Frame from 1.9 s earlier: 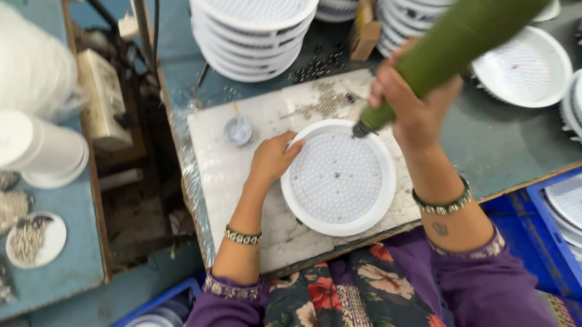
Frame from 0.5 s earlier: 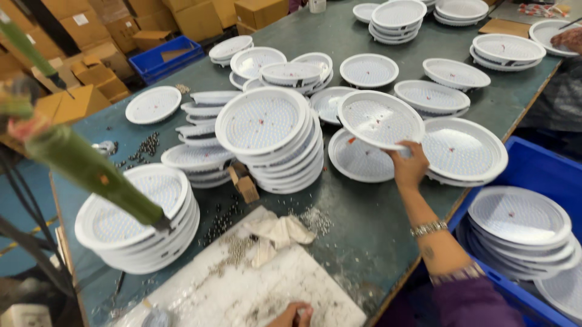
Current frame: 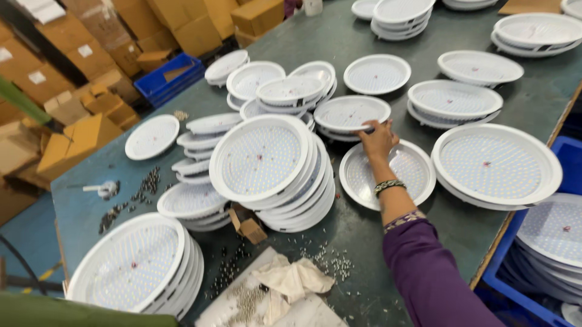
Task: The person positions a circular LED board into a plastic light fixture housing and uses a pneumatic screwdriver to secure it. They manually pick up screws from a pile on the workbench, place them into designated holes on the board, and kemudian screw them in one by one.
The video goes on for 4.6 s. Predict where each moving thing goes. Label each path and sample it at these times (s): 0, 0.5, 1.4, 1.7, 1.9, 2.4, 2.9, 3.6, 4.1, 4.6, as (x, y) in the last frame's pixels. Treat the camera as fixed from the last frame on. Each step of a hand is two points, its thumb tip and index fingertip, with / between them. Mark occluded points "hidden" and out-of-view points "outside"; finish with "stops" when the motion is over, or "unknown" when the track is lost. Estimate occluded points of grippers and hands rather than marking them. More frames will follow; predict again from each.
round white LED light fixture: (387, 174) (383, 170) outside outside outside outside outside outside stops
right hand: (350, 132)/(362, 125) (372, 214)/(371, 188) outside outside outside outside outside outside outside outside

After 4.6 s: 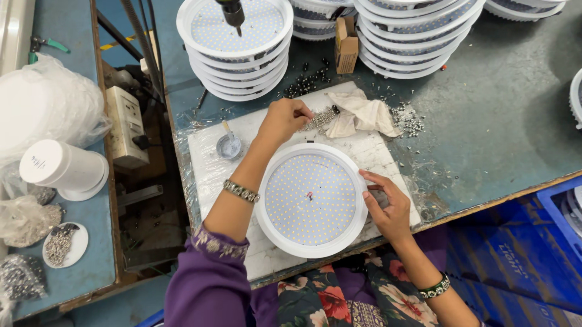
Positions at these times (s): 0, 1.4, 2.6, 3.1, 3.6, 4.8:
green pneumatic screwdriver: (231, 9) hidden (397, 93) (407, 148) (406, 145) (437, 135)
small bunch of silver screws: (311, 119) (295, 167) hidden hidden hidden hidden
left hand: (307, 123)/(311, 120) (280, 150)/(284, 144) (297, 166)/(300, 163) (311, 186)/(311, 166) (311, 183)/(311, 161) (296, 188)/(294, 184)

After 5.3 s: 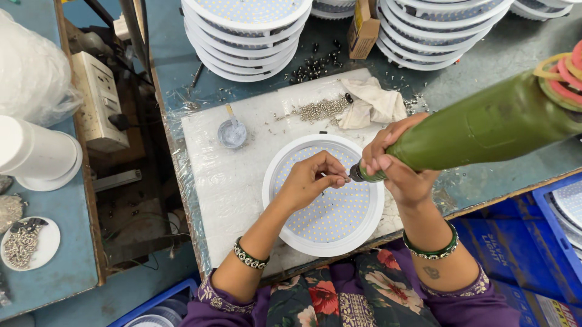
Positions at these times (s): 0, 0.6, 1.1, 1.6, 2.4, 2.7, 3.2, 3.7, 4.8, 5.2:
green pneumatic screwdriver: (473, 130) (446, 136) (410, 131) (407, 137) (400, 137) (398, 138) (385, 138) (366, 133) (394, 123) (404, 127)
left hand: (341, 179)/(340, 171) (336, 176)/(333, 167) (319, 180)/(311, 159) (316, 181)/(310, 157) (314, 182)/(310, 156) (311, 181)/(308, 154) (308, 179)/(309, 153) (309, 176)/(306, 153) (311, 181)/(310, 170) (315, 182)/(313, 177)
right hand: (381, 154)/(394, 137) (373, 157)/(386, 141) (342, 154)/(354, 138) (349, 156)/(361, 142) (341, 156)/(351, 140) (336, 158)/(347, 143) (326, 157)/(338, 144) (311, 158)/(322, 145) (326, 153)/(335, 138) (344, 153)/(354, 139)

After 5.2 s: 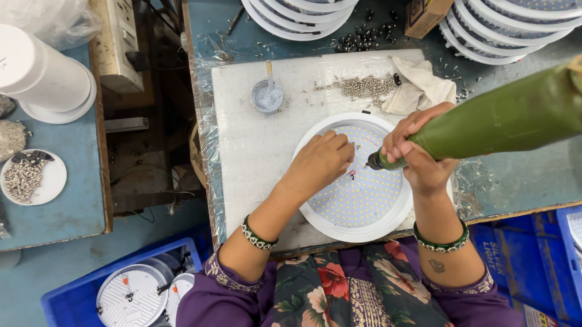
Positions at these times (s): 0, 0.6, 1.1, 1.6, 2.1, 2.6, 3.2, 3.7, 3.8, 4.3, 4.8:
green pneumatic screwdriver: (486, 123) (489, 129) (478, 133) (456, 133) (483, 192) (481, 197) (473, 190) (470, 184) (470, 184) (473, 189) (500, 181)
left hand: (348, 164)/(348, 159) (356, 161)/(357, 140) (353, 161)/(356, 138) (347, 160)/(350, 136) (367, 188)/(379, 169) (369, 188)/(381, 172) (366, 186)/(379, 168) (365, 184)/(376, 167) (365, 183)/(376, 167) (363, 185)/(377, 172) (362, 172)/(367, 159)
right hand: (404, 140)/(418, 127) (419, 140)/(431, 128) (406, 143)/(420, 130) (378, 142)/(393, 130) (410, 189)/(428, 174) (412, 194)/(427, 179) (404, 189)/(419, 176) (401, 185)/(414, 173) (400, 185)/(413, 174) (402, 187)/(417, 177) (437, 180)/(451, 171)

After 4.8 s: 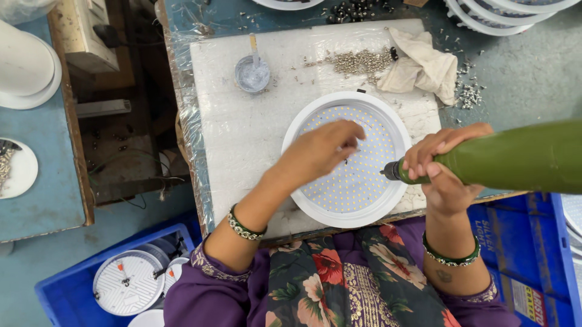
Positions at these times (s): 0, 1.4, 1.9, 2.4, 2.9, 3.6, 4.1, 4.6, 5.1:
green pneumatic screwdriver: (500, 161) (497, 103) (514, 79) (516, 61) hidden hidden hidden (397, 51) (397, 51)
left hand: (353, 151)/(358, 138) (336, 143)/(336, 138) (342, 138)/(338, 133) (340, 138)/(341, 132) (342, 139)/(342, 131) (343, 237)/(349, 193) (339, 243)/(351, 197) stops
right hand: (432, 160)/(448, 150) (426, 108)/(448, 96) (468, 77)/(499, 58) (492, 59)/(510, 34) (425, 159)/(442, 124) (370, 211)/(369, 181) (371, 212)/(371, 183) (372, 208)/(370, 187) (369, 213)/(371, 186)

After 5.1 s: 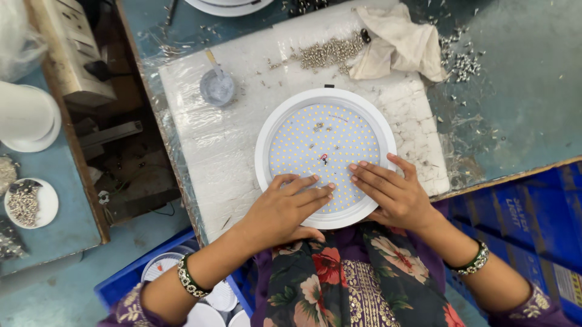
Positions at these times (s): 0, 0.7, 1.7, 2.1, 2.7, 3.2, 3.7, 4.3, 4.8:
green pneumatic screwdriver: (366, 28) (366, 28) (541, 75) (511, 82) (486, 142) (487, 146) (493, 146) (502, 155) (507, 149)
left hand: (323, 238)/(328, 194) (325, 119)/(321, 114) (335, 149)/(337, 130) (336, 149)/(334, 124) (335, 165)/(344, 141) (334, 171)/(346, 146) (342, 170)/(353, 146) (342, 171)/(343, 161) (337, 151)/(341, 145)
right hand: (356, 205)/(353, 177) outside (385, 136)/(391, 123) (379, 141)/(385, 127) (355, 165)/(366, 154) (362, 168)/(372, 156) (370, 165)/(379, 153) (379, 173)/(388, 160) (381, 169)/(393, 155)

